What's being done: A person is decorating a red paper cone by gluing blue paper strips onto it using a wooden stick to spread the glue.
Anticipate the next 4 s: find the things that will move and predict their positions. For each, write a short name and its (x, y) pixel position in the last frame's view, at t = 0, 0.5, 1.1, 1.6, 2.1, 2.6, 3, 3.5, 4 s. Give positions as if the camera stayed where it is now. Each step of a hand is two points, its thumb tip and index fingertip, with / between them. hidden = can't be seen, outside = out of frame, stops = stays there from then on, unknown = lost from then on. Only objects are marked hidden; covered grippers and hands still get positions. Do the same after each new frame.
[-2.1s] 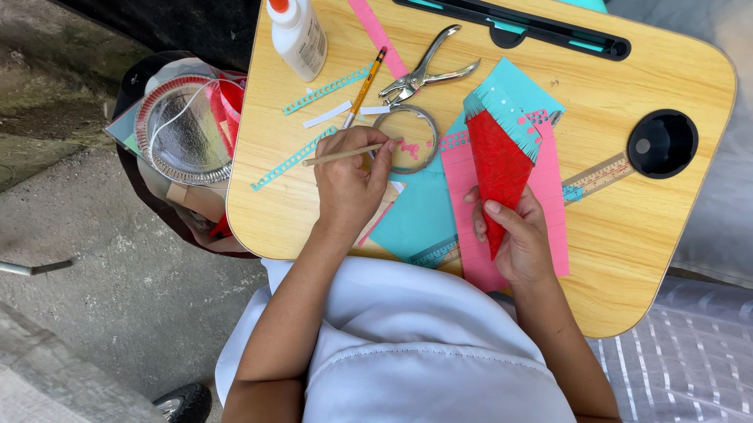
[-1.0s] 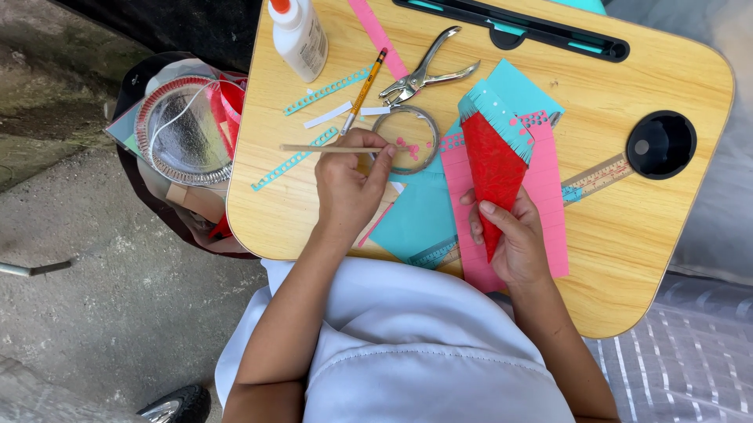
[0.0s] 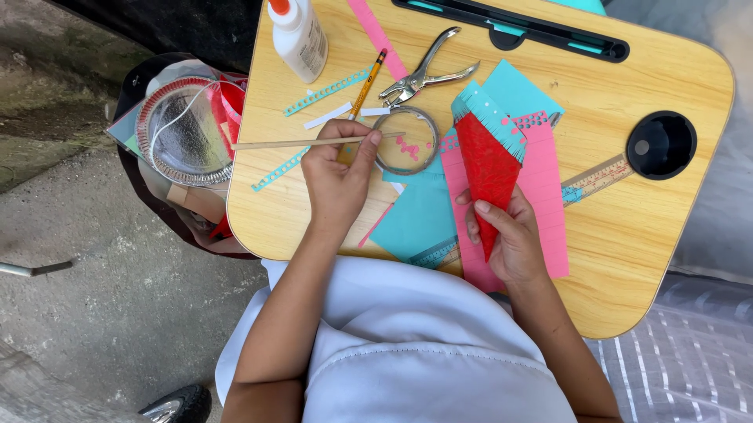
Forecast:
red paper cone with blue fringe: (489, 167) (489, 168) (484, 174) (480, 177) (477, 178) (480, 176) (486, 170) stops
thin wooden stick: (318, 141) (323, 133) (349, 208) (349, 205) (349, 202) (315, 169) (326, 155) (356, 168) (354, 165)
left hand: (374, 133)/(372, 136) (379, 129)/(373, 136) (434, 158)/(419, 156) (431, 157)/(420, 153) (428, 154)/(415, 150) (400, 148)/(391, 146) (376, 142)/(374, 138) (388, 146)/(384, 150) (386, 143)/(382, 145)
right hand: (476, 202)/(478, 184) (476, 202)/(478, 184) (468, 208)/(475, 187) (462, 211)/(474, 186) (461, 210)/(471, 188) (462, 208)/(474, 186) (468, 203)/(481, 180) stops

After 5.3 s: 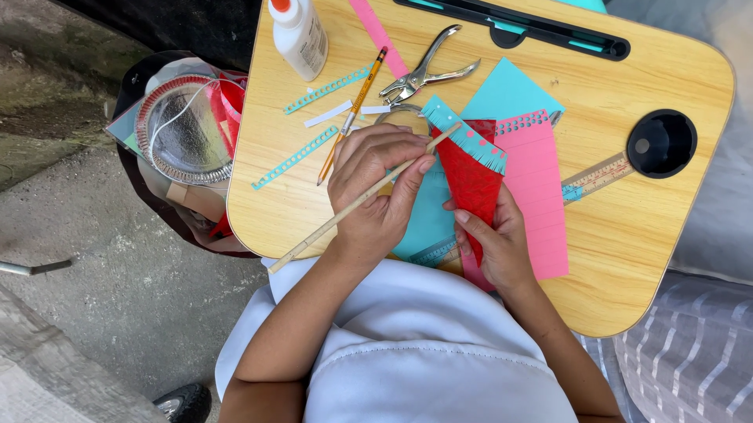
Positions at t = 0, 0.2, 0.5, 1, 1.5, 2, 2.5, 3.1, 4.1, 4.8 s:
thin wooden stick: (365, 197) (365, 199) (365, 201) (328, 173) (347, 155) (353, 156) (308, 133) (316, 140) (328, 160) (314, 147)
left hand: (431, 153)/(428, 149) (430, 154)/(427, 150) (430, 156)/(427, 151) (401, 148)/(393, 141) (385, 142)/(382, 140) (385, 141)/(384, 142) (357, 123)/(352, 120) (371, 126)/(365, 124) (393, 137)/(388, 131) (377, 132)/(372, 126)

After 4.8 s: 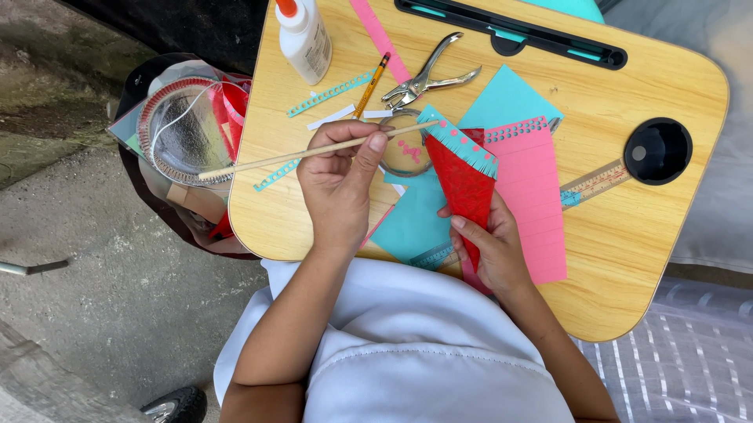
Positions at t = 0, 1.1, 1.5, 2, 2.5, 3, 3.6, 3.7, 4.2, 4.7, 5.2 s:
red paper cone with blue fringe: (465, 180) (482, 172) (468, 177) (466, 179) (466, 180) (466, 180) (482, 170) (487, 165) (500, 160) (497, 153) (463, 170)
thin wooden stick: (319, 149) (324, 146) (308, 153) (326, 159) (327, 161) (323, 160) (283, 100) (336, 137) (355, 123) (364, 156) (364, 156)
left hand: (381, 135)/(376, 130) (379, 137)/(376, 135) (372, 132)/(363, 126) (393, 134)/(386, 127) (394, 134)/(387, 127) (392, 134)/(385, 127) (354, 151)/(334, 123) (360, 160)/(344, 131) (352, 178)/(345, 168) (451, 248)/(434, 197) (463, 224)/(454, 183)
right hand: (453, 218)/(457, 193) (470, 209)/(474, 190) (458, 217)/(462, 193) (455, 218)/(458, 193) (454, 219)/(458, 194) (453, 219)/(458, 194) (472, 213)/(472, 189) (474, 210)/(474, 186) (482, 211)/(484, 188) (463, 200)/(464, 167) (443, 211)/(444, 166)

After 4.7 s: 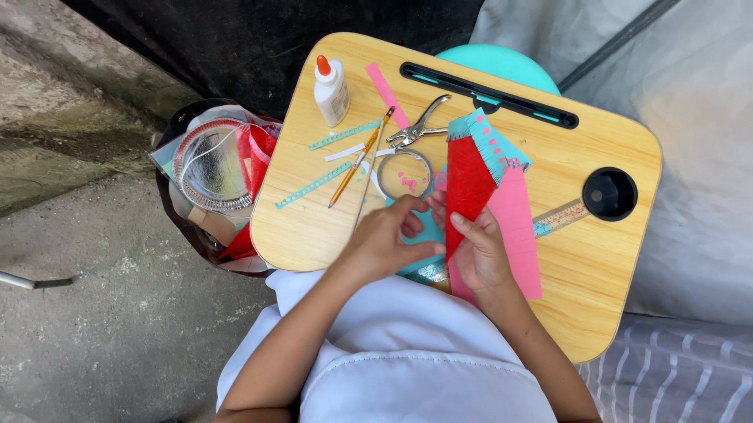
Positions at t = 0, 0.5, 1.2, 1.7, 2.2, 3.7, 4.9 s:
red paper cone with blue fringe: (474, 179) (448, 192) (433, 200) (428, 206) (430, 204) (429, 207) (409, 188)
left hand: (437, 251)/(425, 213) (448, 235)/(441, 203) (430, 247)/(428, 214) (417, 244)/(410, 211) (414, 241)/(412, 220) (424, 243)/(419, 220) (412, 235)/(404, 208)
right hand: (447, 213)/(450, 190) (432, 224)/(434, 190) (514, 206)/(503, 162) (493, 202)/(476, 184) (488, 193)/(483, 186) (511, 192)/(465, 172) (501, 140)/(468, 164)

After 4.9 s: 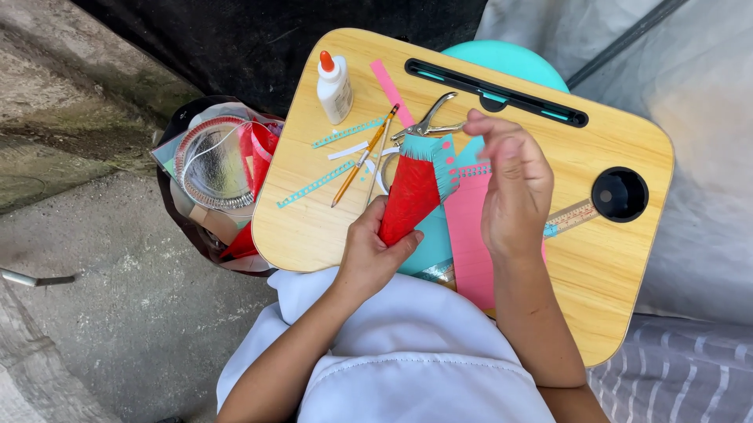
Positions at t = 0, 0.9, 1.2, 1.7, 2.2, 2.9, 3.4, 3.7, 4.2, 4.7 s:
red paper cone with blue fringe: (415, 188) (418, 180) (420, 178) (419, 177) (415, 180) (413, 175) (407, 171) (404, 160) (431, 142) (444, 140)
left hand: (418, 236)/(410, 209) (414, 229)/(405, 201) (415, 223)/(405, 194) (414, 222)/(403, 193) (415, 224)/(407, 198) (419, 231)/(413, 204) (414, 228)/(406, 203) (412, 216)/(404, 193) (439, 206)/(428, 184) (446, 202)/(437, 178)
right hand: (514, 140)/(479, 165) (460, 165)/(451, 161) (461, 159)/(455, 162) (462, 157)/(458, 161) (484, 154)/(456, 127) (481, 127)/(460, 139) (480, 120)/(476, 127) (472, 111)/(479, 117) (554, 37)/(475, 63) (493, 119)/(487, 105)

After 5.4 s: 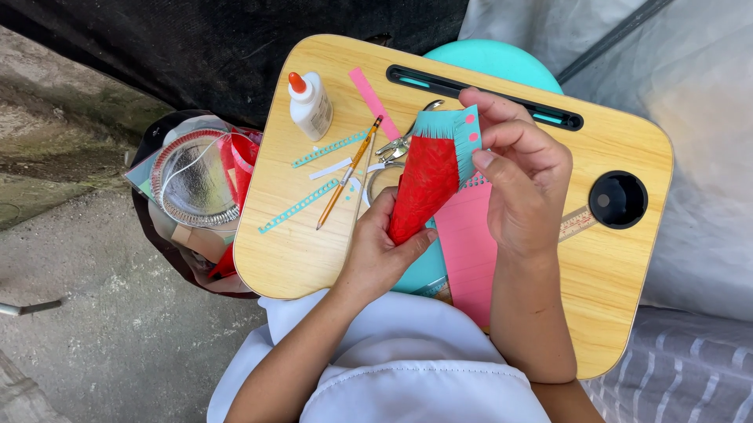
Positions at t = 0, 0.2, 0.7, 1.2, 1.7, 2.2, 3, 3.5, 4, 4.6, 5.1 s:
left hand: (435, 231)/(422, 202) (434, 232)/(422, 203) (429, 234)/(418, 202) (432, 238)/(421, 209) (431, 236)/(422, 203) (432, 236)/(422, 200) (432, 255)/(423, 225) (433, 263)/(431, 230) (437, 265)/(433, 232) (436, 264)/(433, 230) (427, 258)/(425, 237)
right hand: (476, 155)/(474, 147) (476, 156)/(474, 147) (477, 158)/(474, 148) (499, 130)/(497, 123) (472, 167)/(467, 155) (468, 162)/(467, 157) (506, 149)/(498, 136) (488, 170)/(475, 126) (464, 182)/(459, 182) (463, 181)/(463, 183) (462, 198)/(453, 138)

